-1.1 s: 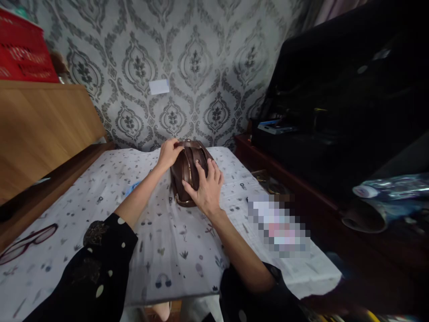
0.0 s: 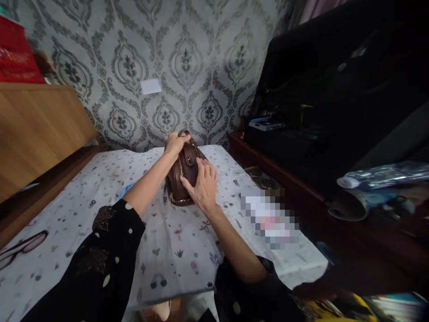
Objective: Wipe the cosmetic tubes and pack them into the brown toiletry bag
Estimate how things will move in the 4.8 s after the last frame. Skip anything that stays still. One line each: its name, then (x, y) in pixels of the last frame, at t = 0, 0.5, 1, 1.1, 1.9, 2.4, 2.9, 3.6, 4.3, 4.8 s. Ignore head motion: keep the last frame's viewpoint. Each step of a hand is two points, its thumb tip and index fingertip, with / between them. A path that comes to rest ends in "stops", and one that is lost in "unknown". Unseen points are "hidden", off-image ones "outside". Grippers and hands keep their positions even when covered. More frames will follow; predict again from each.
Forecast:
left hand: (191, 136)/(187, 141) (191, 136)/(189, 140) (192, 137)/(190, 142) (192, 137)/(190, 141) (193, 138)/(189, 144) (180, 151)/(179, 152) (178, 148)/(178, 152) (179, 154)/(183, 155) (195, 137)/(193, 141) (197, 145)/(191, 150)
right hand: (180, 175)/(196, 158) (181, 176)/(193, 160) (180, 176)/(192, 161) (180, 175)/(192, 161) (180, 176)/(193, 161) (176, 179)/(192, 161) (176, 179)/(192, 161) (176, 179)/(191, 161) (195, 170)/(199, 161) (195, 170)/(201, 159)

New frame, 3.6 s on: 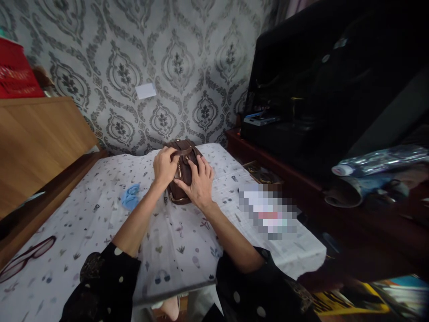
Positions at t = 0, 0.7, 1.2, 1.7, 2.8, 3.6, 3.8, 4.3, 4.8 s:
left hand: (176, 154)/(179, 155) (190, 138)/(189, 141) (192, 144)/(187, 150) (179, 154)/(179, 154) (175, 152)/(176, 155) (175, 151)/(176, 158) (177, 152)/(177, 158) (192, 154)/(193, 149) (189, 148)/(188, 152)
right hand: (174, 178)/(188, 160) (192, 169)/(195, 160) (192, 169)/(197, 158) (181, 178)/(192, 158) (181, 187)/(183, 163) (177, 181)/(181, 165) (177, 182)/(182, 163) (183, 188)/(201, 161) (189, 183)/(200, 162)

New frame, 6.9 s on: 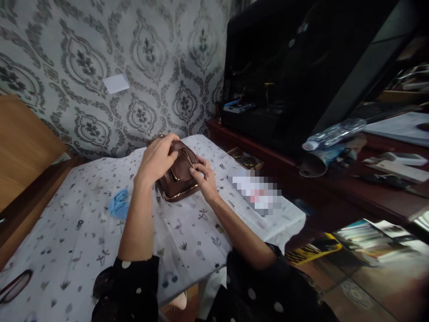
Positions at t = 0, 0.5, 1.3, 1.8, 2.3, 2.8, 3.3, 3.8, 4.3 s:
left hand: (174, 151)/(180, 141) (183, 144)/(183, 147) (171, 150)/(169, 154) (172, 156)/(173, 161) (188, 154)/(187, 153) (187, 150)/(186, 154) (171, 159)/(165, 165) (173, 166)/(168, 172) (184, 194)/(189, 179)

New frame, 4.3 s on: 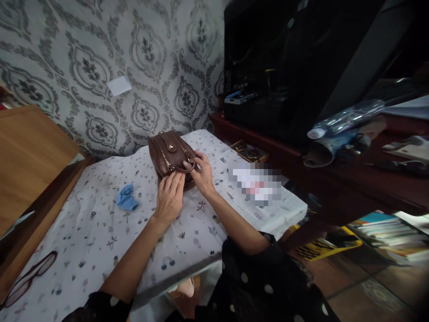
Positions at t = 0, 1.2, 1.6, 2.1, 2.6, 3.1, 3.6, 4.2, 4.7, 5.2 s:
right hand: (184, 162)/(186, 164) (187, 148)/(189, 155) (189, 152)/(187, 151) (187, 151)/(186, 152) (184, 156)/(186, 155) (172, 157)/(169, 153) (168, 166)/(169, 151) (174, 168)/(171, 162) (186, 160)/(181, 154) (191, 157)/(187, 154)

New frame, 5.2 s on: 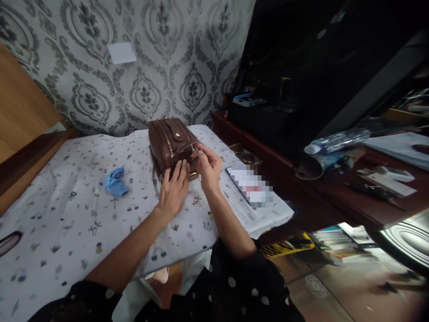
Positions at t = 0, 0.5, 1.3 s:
right hand: (199, 149)/(194, 145) (192, 152)/(194, 145) (174, 151)/(184, 145)

